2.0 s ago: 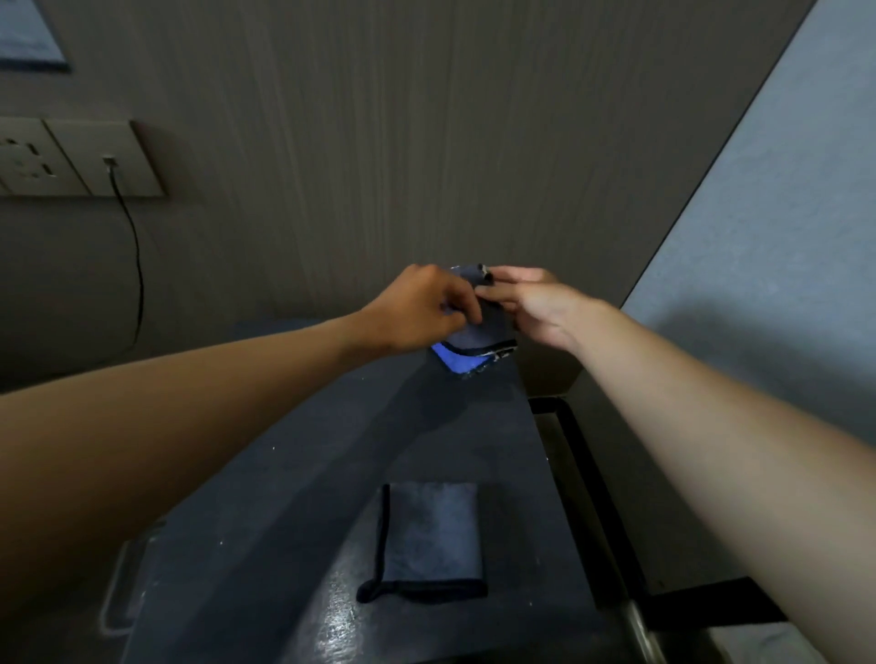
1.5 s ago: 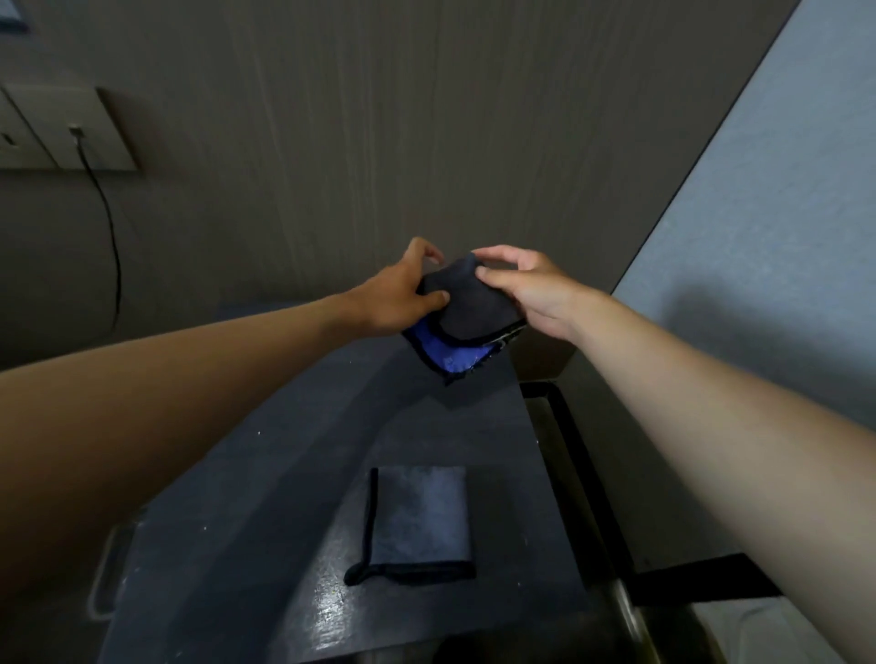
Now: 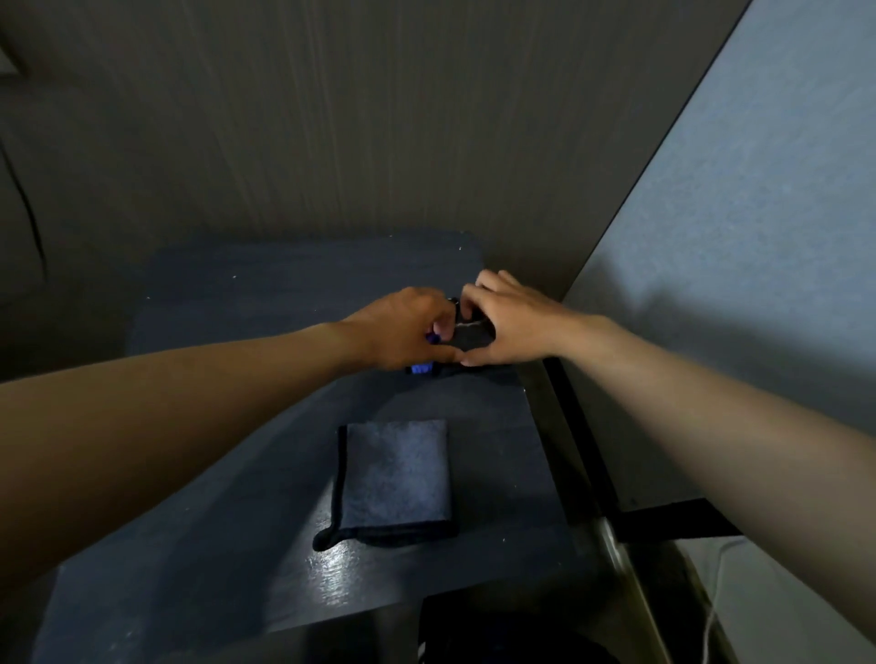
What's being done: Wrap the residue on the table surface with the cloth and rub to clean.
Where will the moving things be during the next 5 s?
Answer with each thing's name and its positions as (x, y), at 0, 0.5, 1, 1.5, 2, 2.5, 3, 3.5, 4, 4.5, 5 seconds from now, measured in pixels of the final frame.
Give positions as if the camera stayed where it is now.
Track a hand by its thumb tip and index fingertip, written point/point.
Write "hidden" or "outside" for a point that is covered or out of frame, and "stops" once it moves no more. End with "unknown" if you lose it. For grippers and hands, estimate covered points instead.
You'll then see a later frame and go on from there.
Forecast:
dark gray and blue cleaning cloth: (461, 338) (460, 327) (453, 301) (451, 243) (471, 287) (507, 389) (529, 489) (529, 560) (367, 600) (186, 614) (116, 525)
left hand: (463, 359)/(442, 342) (445, 317)/(438, 322) (436, 297)/(440, 284) (430, 243)/(433, 233) (458, 283)/(456, 270) (491, 378)/(491, 373) (530, 488)/(530, 448) (509, 576)/(531, 524) (336, 634)/(373, 572) (165, 640)/(209, 574) (91, 531)/(143, 466)
right hand: (457, 363)/(472, 321) (462, 331)/(458, 293) (477, 304)/(462, 270) (466, 245)/(457, 232) (486, 296)/(475, 279) (525, 398)/(510, 386) (544, 503)/(531, 469) (560, 589)/(543, 526) outside/(404, 587) outside/(247, 593) (164, 495)/(146, 442)

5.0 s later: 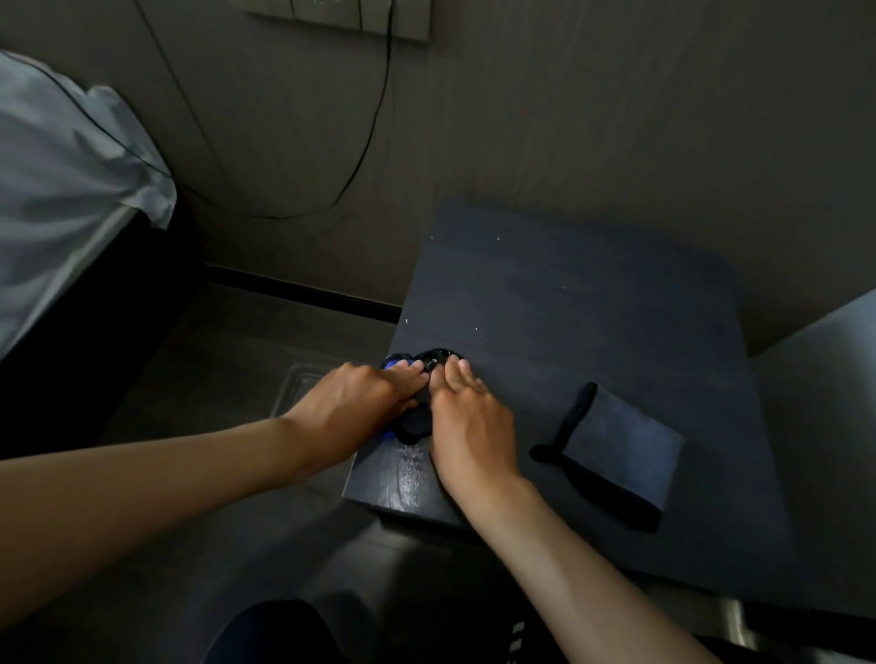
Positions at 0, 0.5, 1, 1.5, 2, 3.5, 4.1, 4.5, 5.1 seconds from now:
dark gray and blue cleaning cloth: (415, 401) (431, 312) (438, 236) (446, 213) (500, 220) (666, 258) (569, 286) (492, 300) (445, 383)
left hand: (414, 398)/(431, 366) (420, 313)/(443, 285) (428, 231)/(449, 211) (440, 204)/(453, 198) (490, 216)/(503, 208) (649, 244)/(657, 243) (563, 284)/(585, 270) (477, 317)/(506, 288) (449, 401)/(480, 374)
right hand: (452, 393)/(442, 348) (460, 300)/(457, 282) (462, 228)/(458, 220) (465, 203)/(461, 199) (516, 205)/(509, 208) (690, 249)/(678, 243) (595, 293)/(597, 279) (505, 321)/(512, 299) (456, 437)/(458, 431)

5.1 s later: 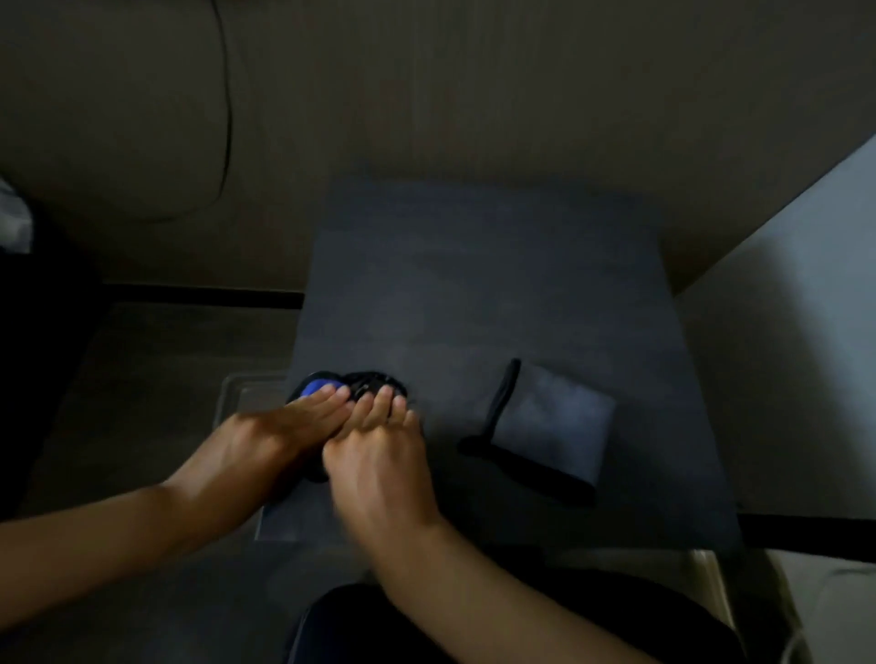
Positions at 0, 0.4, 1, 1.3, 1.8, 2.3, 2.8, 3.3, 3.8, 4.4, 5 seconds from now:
dark gray and blue cleaning cloth: (342, 411) (318, 465) (312, 504) (304, 440) (305, 349) (331, 252) (392, 204) (527, 211) (615, 216) (637, 273) (662, 366)
left hand: (342, 438)/(376, 396) (299, 512)/(334, 454) (291, 544)/(338, 483) (291, 475)/(323, 417) (289, 369)/(317, 325) (330, 259)/(342, 226) (386, 200)/(405, 190) (527, 203)/(534, 201) (605, 207)/(616, 203) (645, 268)/(644, 258) (663, 363)/(683, 333)
right hand: (367, 468)/(374, 454) (346, 490)/(343, 427) (337, 536)/(336, 466) (329, 451)/(333, 410) (330, 343)/(328, 327) (353, 234)/(352, 228) (414, 183)/(407, 187) (555, 193)/(541, 194) (648, 202)/(631, 207) (646, 280)/(646, 270) (686, 372)/(675, 367)

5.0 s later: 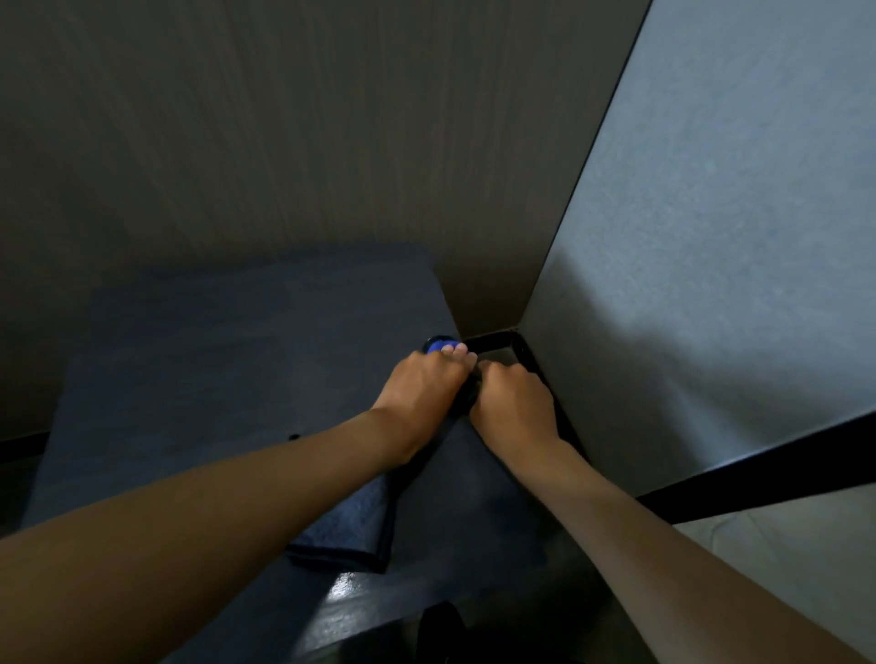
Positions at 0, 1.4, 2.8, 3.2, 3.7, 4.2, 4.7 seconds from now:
dark gray and blue cleaning cloth: (464, 381) (381, 249) (149, 297) (105, 309) (110, 345) (212, 323) (323, 313)
left hand: (464, 378)/(476, 345) (373, 239)/(367, 252) (134, 283)/(152, 265) (90, 315)/(108, 305) (99, 359)/(113, 342) (198, 337)/(211, 321) (308, 317)/(307, 318)
right hand: (482, 381)/(477, 379) (397, 236)/(392, 228) (170, 277)/(167, 271) (128, 297)/(129, 292) (131, 331)/(131, 325) (230, 310)/(229, 308) (339, 307)/(331, 299)

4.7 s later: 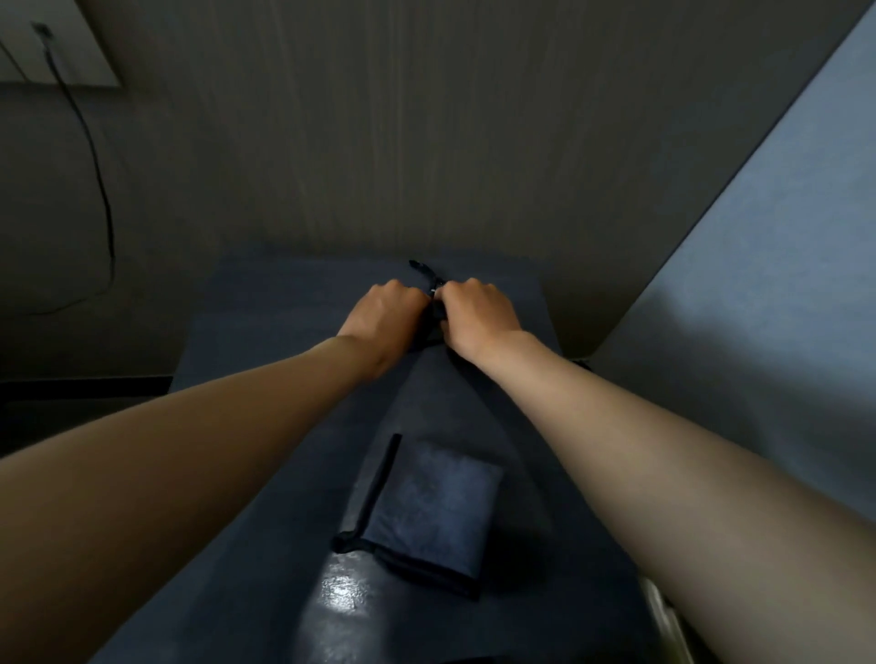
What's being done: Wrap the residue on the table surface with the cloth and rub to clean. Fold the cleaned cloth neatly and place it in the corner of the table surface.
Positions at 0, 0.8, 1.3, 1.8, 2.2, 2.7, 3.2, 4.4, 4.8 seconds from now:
dark gray and blue cleaning cloth: (433, 315) (462, 305) (438, 270) (390, 244) (383, 244) (350, 234) (353, 187) outside hidden
left hand: (417, 317)/(414, 318) (438, 281)/(432, 270) (445, 193)/(462, 183) (418, 141)/(404, 152) (357, 86)/(252, 139) (210, 192)/(211, 176) (221, 51)/(232, 97) unknown
right hand: (451, 312)/(442, 302) (479, 290)/(494, 274) (444, 289)/(454, 225) (470, 212)/(478, 189) (463, 214)/(451, 160) (494, 185)/(499, 190) (509, 108)/(505, 66) outside unknown

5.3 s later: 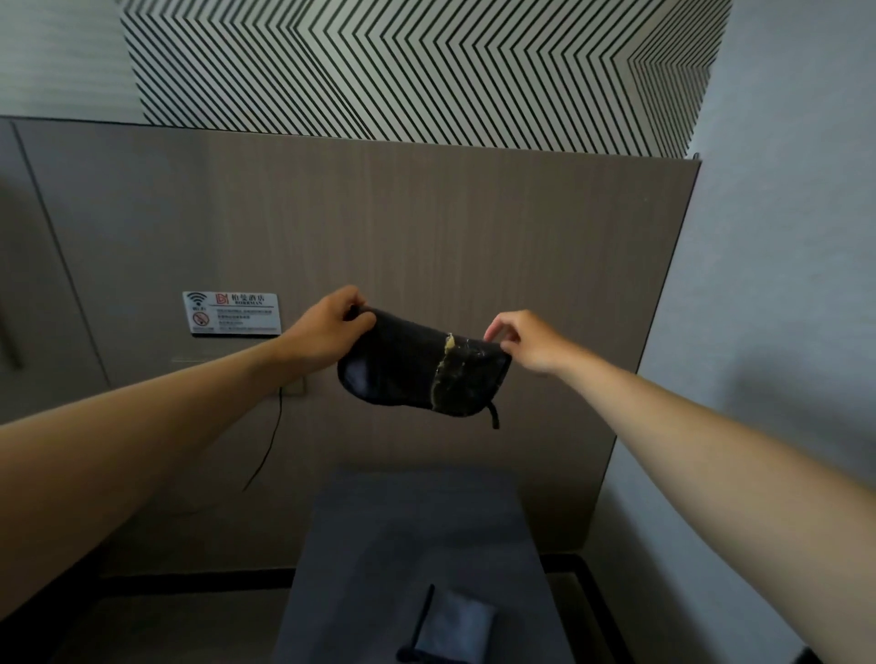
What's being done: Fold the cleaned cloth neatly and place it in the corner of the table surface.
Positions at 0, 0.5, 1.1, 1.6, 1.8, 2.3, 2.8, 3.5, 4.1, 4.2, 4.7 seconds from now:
dark gray and blue cleaning cloth: (423, 366) (388, 414) (408, 396) (406, 387) (414, 387) (425, 388) (419, 358) (427, 362) (444, 373) (453, 380) (483, 428)
left hand: (373, 312)/(366, 320) (417, 333)/(424, 330) (352, 334)/(400, 382) (395, 369)/(383, 346) (397, 362)/(394, 362) (402, 394)/(407, 393) (391, 349)/(399, 338) (370, 355)/(387, 340) (397, 356)/(419, 338) (422, 345)/(436, 362) (467, 430)/(470, 421)
right hand: (503, 345)/(487, 346) (409, 401)/(405, 387) (422, 342)/(413, 347) (437, 357)/(448, 340) (440, 361)/(447, 336) (448, 363)/(434, 325) (457, 340)/(447, 329) (469, 344)/(449, 315) (457, 342)/(458, 340) (462, 347)/(467, 345) (493, 399)/(498, 406)

